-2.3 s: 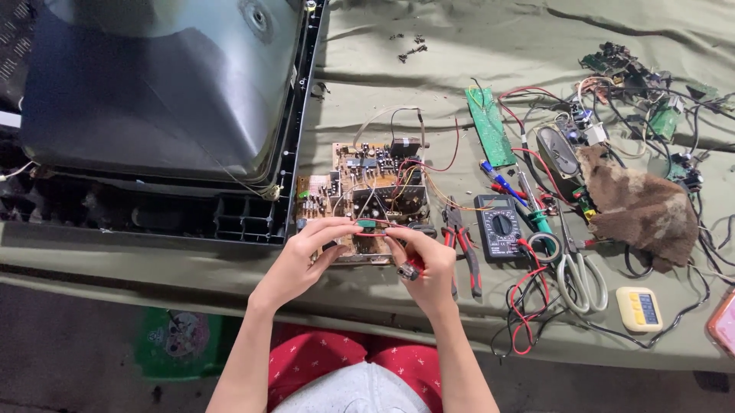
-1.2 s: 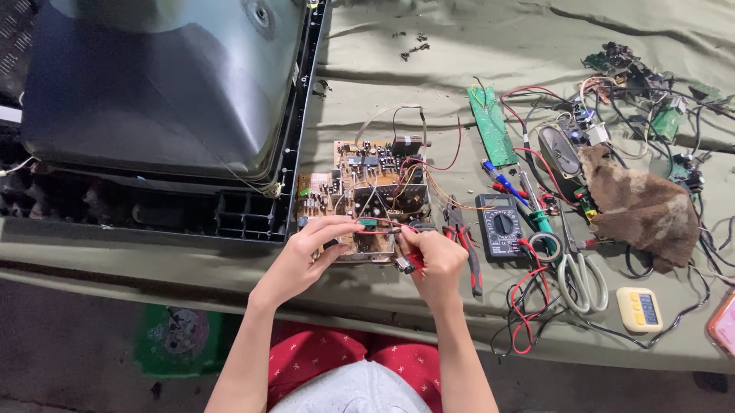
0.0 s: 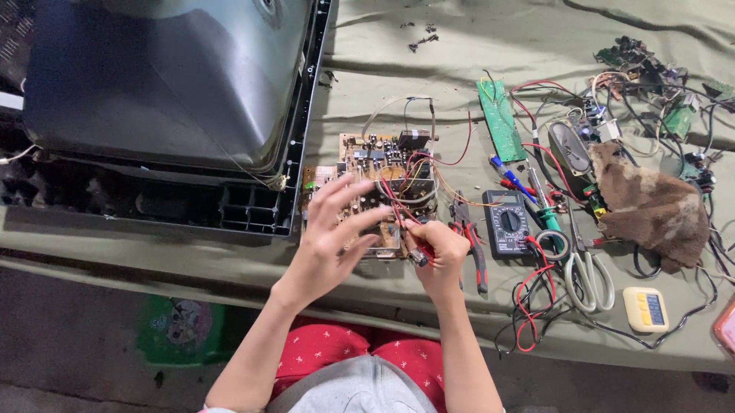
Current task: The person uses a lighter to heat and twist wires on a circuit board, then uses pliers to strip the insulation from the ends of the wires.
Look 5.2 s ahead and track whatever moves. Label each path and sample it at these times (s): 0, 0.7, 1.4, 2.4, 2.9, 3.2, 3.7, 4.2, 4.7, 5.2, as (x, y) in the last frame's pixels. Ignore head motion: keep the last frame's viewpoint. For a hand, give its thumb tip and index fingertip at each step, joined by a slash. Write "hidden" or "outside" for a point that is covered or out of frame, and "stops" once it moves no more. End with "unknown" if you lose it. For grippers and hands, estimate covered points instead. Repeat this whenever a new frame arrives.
red lighter: (421, 255) (433, 261) (435, 257) (449, 290) (407, 273) (405, 268) (403, 267) (401, 269) (403, 272) (399, 275)
thick red wire of the circuit board: (393, 204) (390, 198) (386, 195) (395, 223) (399, 221) (397, 225) (397, 240) stops
left hand: (379, 234)/(393, 212) (391, 220)/(394, 220) (389, 227)/(393, 218) (374, 229)/(380, 213) (368, 238)/(376, 225) (363, 245)/(374, 226) (361, 258)/(373, 241) stops
right hand: (410, 224)/(408, 233) (410, 231)/(409, 224) (406, 232)/(408, 220) (424, 251)/(428, 241) (418, 253)/(397, 271) (418, 237)/(389, 262) (420, 249)/(389, 257) (418, 251)/(385, 258) stops

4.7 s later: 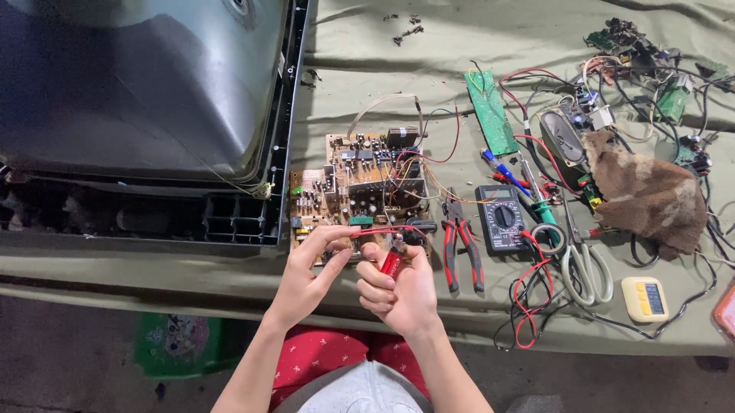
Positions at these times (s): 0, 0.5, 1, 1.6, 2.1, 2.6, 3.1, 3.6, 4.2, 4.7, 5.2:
red lighter: (392, 260) (388, 263) (428, 276) (405, 257) (408, 262) (404, 266) (391, 271) (415, 258) (443, 273) (396, 282) (393, 271)
right hand: (408, 242)/(376, 250) (405, 245)/(372, 253) (430, 257)/(413, 270) (389, 227)/(393, 237) (392, 228)/(394, 221) (397, 225)/(400, 247) (393, 225)/(391, 239) (393, 228)/(399, 230) (419, 265)/(409, 264) (404, 253)/(376, 280) (409, 246)/(373, 262)

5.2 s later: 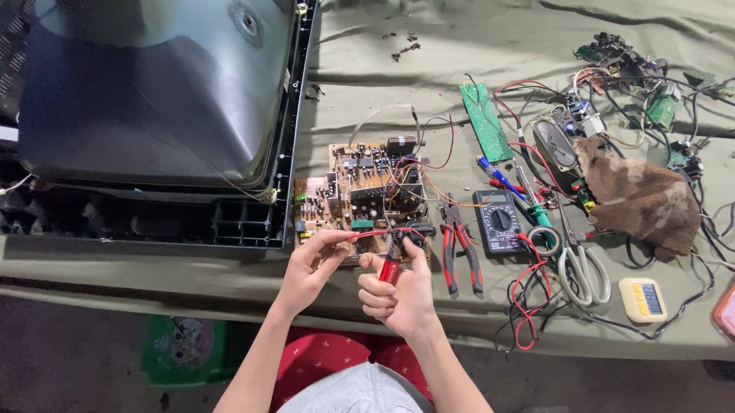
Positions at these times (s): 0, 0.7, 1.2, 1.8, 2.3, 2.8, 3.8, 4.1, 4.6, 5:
red lighter: (389, 268) (389, 255) (385, 260) (387, 270) (391, 264) (382, 261) (401, 260) (391, 253) (405, 261) (391, 265)
thick red wire of the circuit board: (379, 232) (377, 235) (375, 237) (375, 234) (372, 236) (373, 235) (370, 237) stops
right hand: (404, 244)/(370, 260) (401, 242)/(371, 248) (393, 245)/(367, 253) (397, 247)/(365, 259) (395, 248)/(370, 257) (387, 247)/(362, 256) (377, 241)/(387, 227) (383, 227)/(382, 237) (381, 234)/(385, 238) (381, 231)/(380, 236)

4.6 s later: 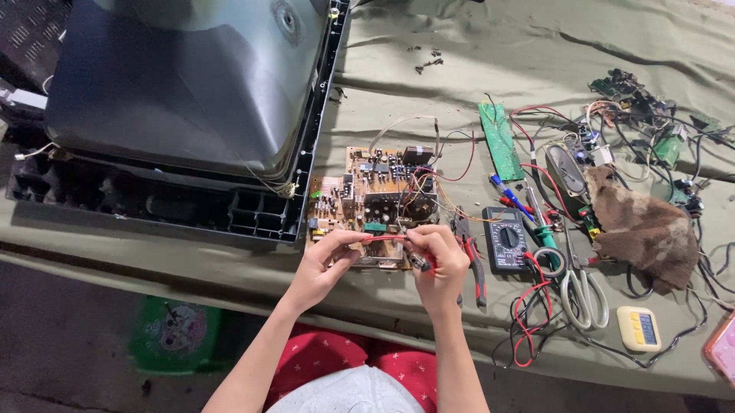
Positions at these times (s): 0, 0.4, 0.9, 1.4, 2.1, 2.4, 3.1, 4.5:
red lighter: (423, 263) (410, 265) (419, 261) (422, 261) (416, 275) (427, 272) (439, 271) (439, 263)
thick red wire of the circuit board: (388, 237) (385, 237) (386, 237) (389, 237) (390, 238) (389, 239) (389, 237) (405, 234)
left hand: (358, 253)/(368, 236) (358, 254)/(368, 235) (358, 254)/(368, 237) (359, 253)/(370, 237) (360, 256)/(370, 239) (360, 257)/(370, 240) (360, 256)/(370, 239) (403, 238)/(401, 238)
right hand: (401, 235)/(406, 239) (403, 232)/(402, 236) (398, 233)/(404, 242) (407, 231)/(410, 241) (415, 235)/(411, 241) (419, 237)/(418, 233) (416, 241)/(416, 229) (407, 242)/(409, 238)

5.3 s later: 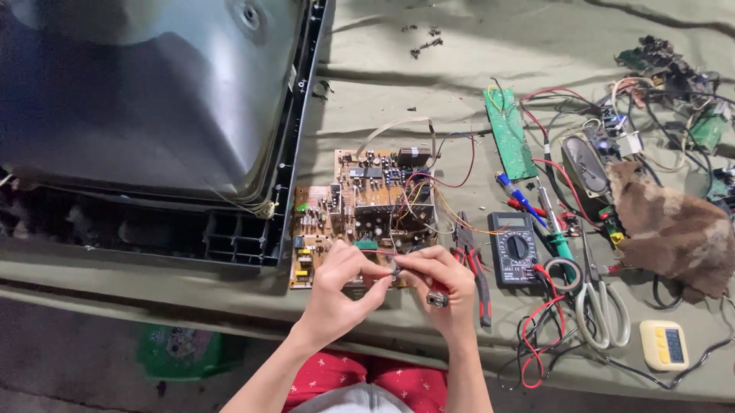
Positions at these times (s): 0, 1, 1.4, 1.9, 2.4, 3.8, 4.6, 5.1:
red lighter: (438, 295) (466, 315) (401, 325) (389, 300) (386, 315) (421, 367) (402, 341) (392, 341)
thick red wire of the circuit board: (384, 255) (398, 260) (399, 270) (375, 263) (374, 277) (376, 279) (375, 283) (369, 286)
left hand: (386, 282)/(386, 279) (382, 285)/(377, 267) (366, 291)/(375, 281) (356, 283)/(355, 278) (352, 300)/(352, 292) (351, 301)/(350, 296) stops
right hand: (401, 277)/(398, 260) (433, 292)/(434, 277) (406, 298)/(379, 323) (402, 275)/(371, 292) (401, 285)/(367, 300) (387, 312)/(411, 298) (390, 293)/(392, 300) (386, 297)/(387, 306)

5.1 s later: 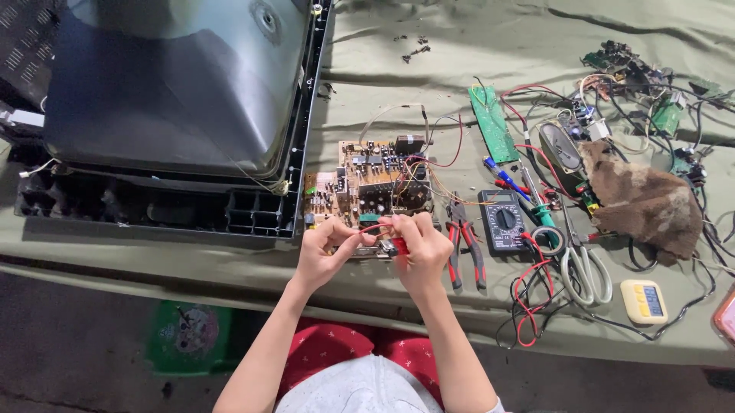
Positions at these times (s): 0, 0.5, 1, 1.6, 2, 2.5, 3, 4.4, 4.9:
red lighter: (395, 247) (420, 247) (495, 256) (449, 268) (469, 271) (465, 266) (574, 235) stops
thick red wire of the circuit board: (374, 226) (386, 223) (407, 190) stops
red and black pliers: (459, 236) (459, 236) (459, 236) (459, 236) (459, 236) (459, 236) (459, 236) (611, 260) (610, 258)
left hand: (360, 237)/(359, 236) (361, 237)/(362, 219) (366, 253)/(377, 245) (440, 256)/(406, 220) (434, 278)/(419, 249) (433, 267)/(440, 260) (433, 279)/(445, 273) (410, 301)/(424, 295) (386, 262)/(390, 237)
right hand: (389, 220)/(390, 228) (395, 227)/(402, 226) (470, 224)/(460, 220) (448, 254)/(457, 247) (452, 265)/(464, 248) (469, 283)/(472, 265) (505, 256)/(527, 244) (601, 279)/(613, 284) (510, 239)/(509, 228)

